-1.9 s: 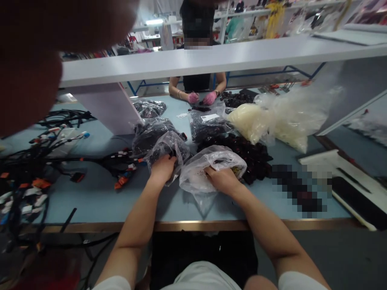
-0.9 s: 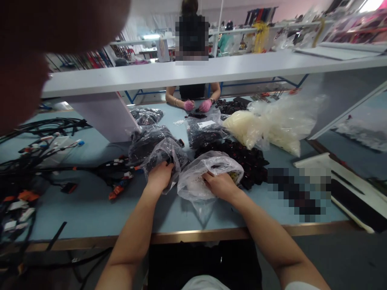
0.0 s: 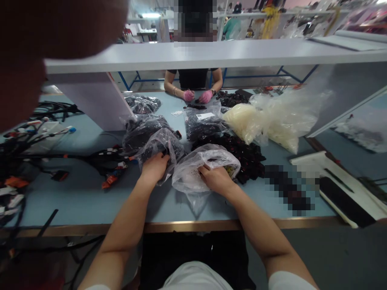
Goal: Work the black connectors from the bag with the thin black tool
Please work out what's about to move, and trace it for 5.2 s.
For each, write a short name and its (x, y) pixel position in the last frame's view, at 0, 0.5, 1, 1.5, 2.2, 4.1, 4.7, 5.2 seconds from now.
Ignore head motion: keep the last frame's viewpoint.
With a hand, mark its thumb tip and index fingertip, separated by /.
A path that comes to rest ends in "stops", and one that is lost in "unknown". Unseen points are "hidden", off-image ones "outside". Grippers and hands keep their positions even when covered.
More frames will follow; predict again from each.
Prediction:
thin black tool: hidden hidden hidden hidden (204, 169) (202, 172) (211, 171) (213, 171)
black plastic connector: hidden hidden hidden hidden (168, 155) (188, 171) (188, 169) (193, 171)
left hand: (165, 162)/(168, 160) (166, 162)/(168, 160) (167, 162)/(170, 159) (167, 163)/(169, 160) (179, 160)/(174, 148) (194, 177)/(194, 166) (194, 174)/(195, 163) (196, 177)/(198, 167)

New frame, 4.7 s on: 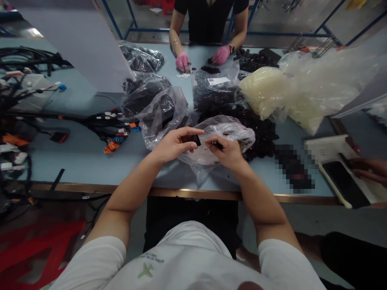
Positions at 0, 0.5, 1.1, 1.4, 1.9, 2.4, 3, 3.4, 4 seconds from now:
thin black tool: (217, 145) (220, 145) (219, 146) (218, 145) (217, 144) (217, 144) (210, 145) (209, 144) hidden
black plastic connector: (193, 140) (198, 143) (199, 143) (200, 145) (199, 143) (200, 144) (197, 139) stops
left hand: (200, 146)/(202, 134) (201, 149)/(204, 139) (203, 151)/(205, 140) (204, 152)/(207, 140) (203, 148)/(207, 137) (204, 150)/(207, 139) (199, 144)/(203, 134) stops

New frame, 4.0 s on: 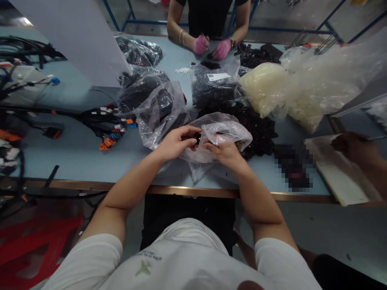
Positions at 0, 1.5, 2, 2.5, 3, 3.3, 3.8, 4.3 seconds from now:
thin black tool: hidden (213, 142) (214, 141) (215, 143) (215, 142) (222, 141) stops
right hand: (202, 142)/(203, 144) (201, 141)/(207, 147) (200, 141)/(208, 149) (203, 141)/(204, 144) (202, 142)/(206, 147) (213, 132)/(209, 140) (215, 136)/(212, 138) (209, 139)/(209, 140)

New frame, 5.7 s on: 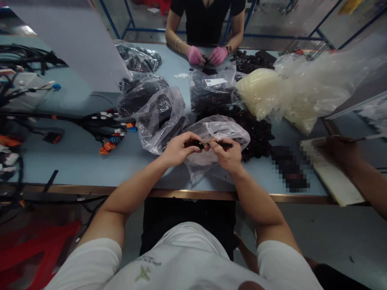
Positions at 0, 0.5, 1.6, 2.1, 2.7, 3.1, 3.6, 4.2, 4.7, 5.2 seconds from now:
thin black tool: (221, 145) (220, 145) (222, 145) (220, 147) (223, 147) (214, 152) (252, 134) (212, 150) (209, 149) (212, 147)
black plastic connector: (196, 144) (196, 144) (195, 144) (196, 145) (192, 141) (200, 149) (266, 124) hidden hidden hidden
left hand: (200, 151)/(200, 142) (201, 151)/(200, 144) (200, 149)/(200, 142) (201, 151)/(201, 144) (197, 144)/(194, 137) (203, 157)/(199, 144) (186, 139)/(184, 134) (162, 131)/(167, 128) (166, 133)/(168, 128) (163, 124)/(163, 123)
right hand: (209, 142)/(207, 145) (207, 143)/(206, 147) (209, 143)/(208, 144) (207, 145)/(206, 148) (211, 141)/(209, 151) (203, 154)/(202, 154) (263, 110)/(245, 120) (210, 148)/(205, 145) (211, 148)/(206, 145) (212, 148)/(204, 139)

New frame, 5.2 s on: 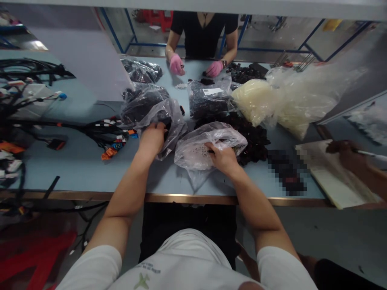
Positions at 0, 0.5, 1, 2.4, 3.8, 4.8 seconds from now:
thin black tool: (211, 151) (218, 148) (219, 150) (215, 149) hidden (216, 153)
black plastic connector: (161, 126) (194, 146) (196, 146) (198, 153) (194, 148) (196, 152)
left hand: (163, 131)/(164, 129) (198, 150)/(196, 141) (202, 151)/(199, 142) (203, 157)/(203, 151) (198, 151)/(199, 147) (201, 156)/(201, 150)
right hand: (211, 153)/(203, 144) (208, 147)/(205, 146) (208, 148)/(205, 146) (202, 154)/(206, 153) unknown

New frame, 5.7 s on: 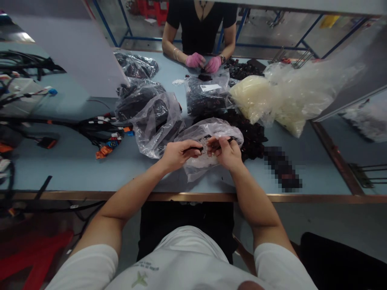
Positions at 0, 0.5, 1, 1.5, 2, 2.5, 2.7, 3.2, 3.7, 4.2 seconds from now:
thin black tool: (224, 143) (224, 148) (221, 148) (220, 151) (220, 151) (220, 151) (221, 151) (221, 151) (217, 154) hidden
left hand: (201, 151)/(201, 148) (201, 152)/(199, 145) (201, 152)/(200, 147) (201, 152)/(201, 148) (202, 153)/(201, 148) (202, 152)/(201, 148) (202, 152)/(201, 147) (202, 153)/(201, 148) (203, 155)/(199, 148) (164, 129)/(166, 131)
right hand: (221, 135)/(209, 143) (210, 144)/(210, 146) (205, 146)/(207, 151) (205, 150)/(206, 152) (206, 149)/(206, 151) (206, 150)/(207, 152) (207, 149)/(207, 151) (206, 150)/(207, 151) (204, 154)/(202, 151) unknown

